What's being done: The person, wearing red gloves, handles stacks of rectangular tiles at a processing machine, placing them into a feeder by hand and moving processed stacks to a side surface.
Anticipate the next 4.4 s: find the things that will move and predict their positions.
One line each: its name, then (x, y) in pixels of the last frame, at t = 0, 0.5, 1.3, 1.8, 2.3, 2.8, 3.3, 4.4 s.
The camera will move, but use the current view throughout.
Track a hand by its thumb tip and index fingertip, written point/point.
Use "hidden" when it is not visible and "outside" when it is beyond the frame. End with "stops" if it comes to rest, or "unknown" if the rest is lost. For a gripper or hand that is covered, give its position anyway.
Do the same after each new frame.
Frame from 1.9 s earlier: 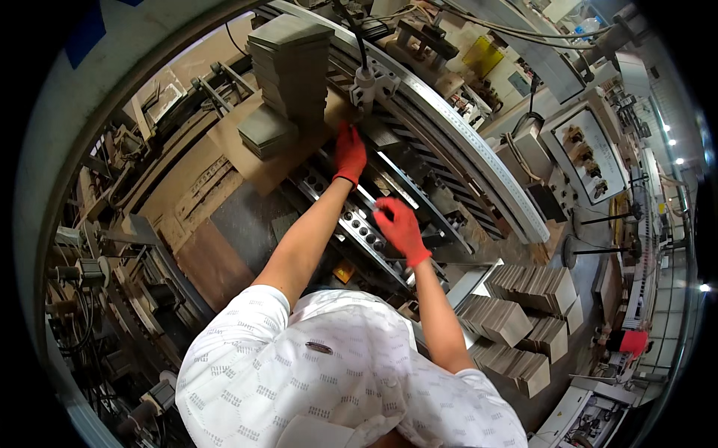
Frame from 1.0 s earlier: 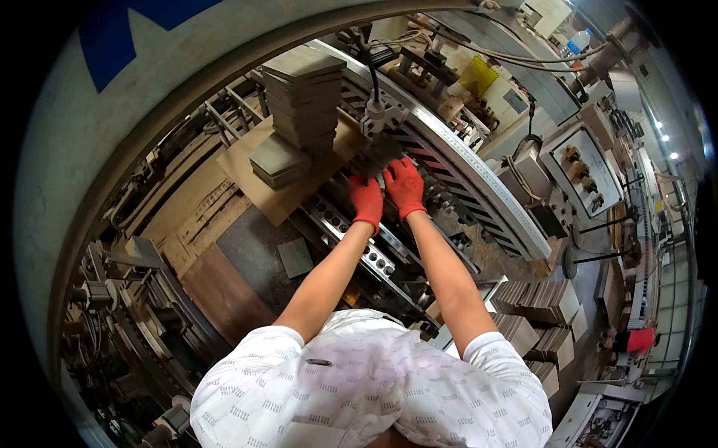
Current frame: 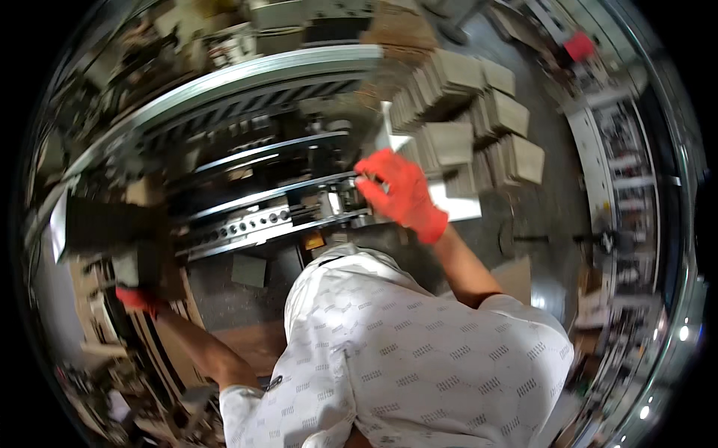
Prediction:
grey-beige rectangular tile: (452, 146) (450, 154) (198, 162) (203, 167) (203, 165) (205, 171) (201, 167) (201, 167)
left hand: (126, 273)/(119, 270) (132, 320)/(130, 323) (222, 290)/(209, 287) (225, 177)/(219, 188) (218, 173)/(215, 183) (219, 176)/(217, 187) (211, 177)/(207, 178) unknown
right hand: (365, 184)/(365, 169) (467, 174)/(461, 140) (214, 175)/(211, 164) (253, 199)/(247, 182) (321, 240)/(327, 235) (321, 242)/(326, 238) (323, 243)/(327, 236) (330, 238)/(335, 232)

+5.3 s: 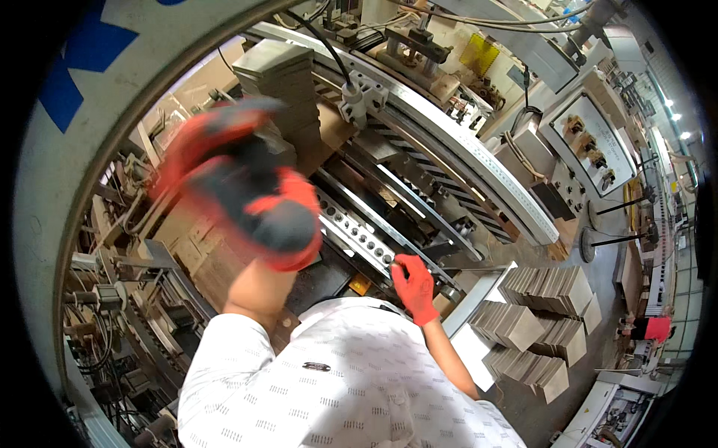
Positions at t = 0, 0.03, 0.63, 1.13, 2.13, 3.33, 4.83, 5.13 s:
grey-beige rectangular tile: (371, 144) (371, 144) (369, 143) (369, 144) (335, 188) (252, 148) stops
grey-beige rectangular tile: (524, 329) (524, 329) (524, 329) (524, 329) (524, 329) (519, 326) (368, 145) (368, 142)
left hand: (225, 198)/(233, 126) (249, 157)/(263, 105) (352, 149)/(351, 143) (353, 148)/(349, 142) (304, 188)/(305, 183) (257, 156)/(235, 144) (377, 161)/(357, 159) (375, 158)/(356, 158)
right hand: (394, 266)/(397, 259) (394, 261)/(397, 253) (370, 168)/(373, 157) (371, 167)/(370, 160) (364, 160)/(369, 157) (513, 346)/(531, 325) (410, 262)/(413, 253) (411, 288)/(413, 282)

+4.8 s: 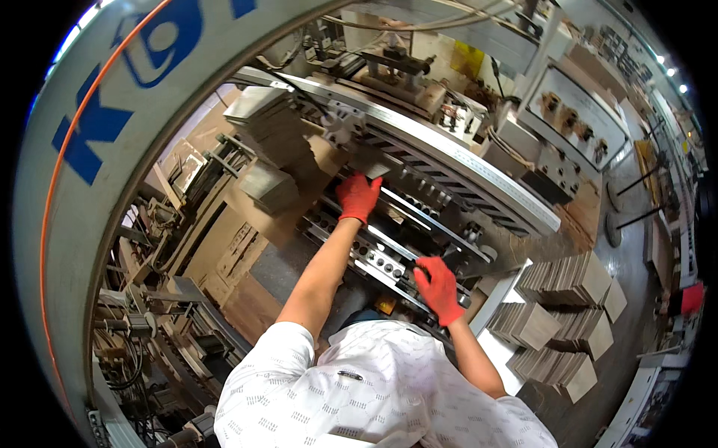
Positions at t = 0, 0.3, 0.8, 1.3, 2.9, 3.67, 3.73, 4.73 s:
grey-beige rectangular tile: (369, 166) (370, 163) (370, 164) (365, 167) (371, 166) (352, 169) (360, 166) (375, 169)
left hand: (379, 180)/(362, 180) (377, 177)/(360, 180) (377, 181)/(363, 186) (379, 178)/(367, 179) (382, 182)/(377, 185) (369, 178)/(363, 183) (371, 178)/(364, 181) (346, 167)/(354, 163)
right hand: (418, 272)/(421, 263) (423, 297)/(424, 291) (423, 298)/(423, 295) (423, 296)/(423, 295) (433, 292)/(435, 289) (420, 291)/(424, 292) (420, 292)/(424, 293) (372, 203)/(378, 191)

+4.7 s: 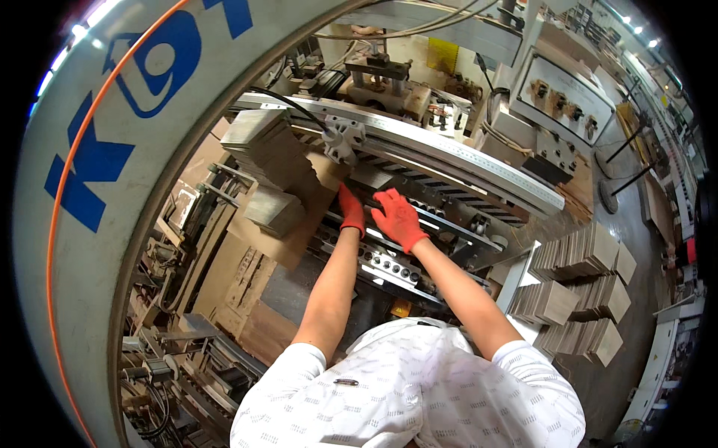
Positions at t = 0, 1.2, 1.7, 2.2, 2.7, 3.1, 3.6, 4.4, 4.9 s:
grey-beige rectangular tile: (368, 178) (260, 211) stops
grey-beige rectangular tile: (558, 304) (558, 304) (554, 299) (396, 218) (361, 170) (359, 177) stops
left hand: (338, 181)/(344, 176) (234, 214)/(237, 218) (224, 219)/(221, 219) (314, 253)/(305, 246) (350, 244)/(343, 238) (373, 191)/(357, 194) (371, 188)/(357, 194) stops
right hand: (374, 213)/(376, 200) (410, 277)/(412, 269) (551, 314)/(562, 291) (404, 239)/(409, 207) (365, 185)/(369, 176) (411, 254)/(412, 244) (426, 309)/(427, 298) stops

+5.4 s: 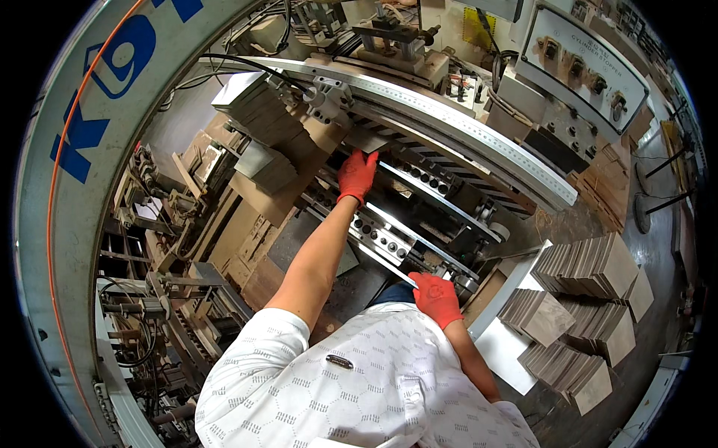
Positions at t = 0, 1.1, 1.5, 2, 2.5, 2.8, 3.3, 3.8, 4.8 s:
grey-beige rectangular tile: (367, 140) (372, 141) (374, 140) (402, 139) (373, 134) (375, 134) (265, 167) (257, 149) (250, 159)
grey-beige rectangular tile: (549, 319) (549, 319) (549, 319) (549, 319) (549, 319) (549, 319) (549, 319) (549, 319) (370, 132)
left hand: (376, 154)/(364, 154) (380, 155)/(370, 158) (383, 156)/(375, 160) (360, 146)/(354, 137) (355, 144)/(365, 141) (366, 153)/(365, 151) (238, 175)/(242, 172) (249, 156)/(247, 149) (322, 216)/(315, 207)
right hand: (414, 292)/(412, 276) (418, 290)/(417, 275) (420, 290)/(420, 275) (380, 207)/(382, 202) (372, 154)/(375, 144) (371, 153)/(375, 146) (382, 193)/(383, 188) (525, 325)/(544, 313) (367, 154)/(377, 141)

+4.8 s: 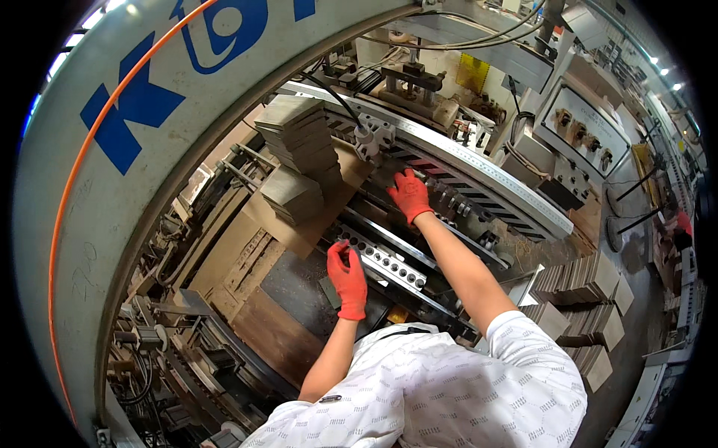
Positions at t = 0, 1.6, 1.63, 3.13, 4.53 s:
left hand: (356, 248)/(348, 240) (402, 193)/(386, 197) (402, 193)/(387, 196) (397, 192)/(388, 194) (364, 187)/(363, 179)
right hand: (387, 192)/(397, 180) (447, 301)/(446, 299) (447, 301)/(447, 299) (430, 313)/(443, 303) (397, 220)/(399, 211)

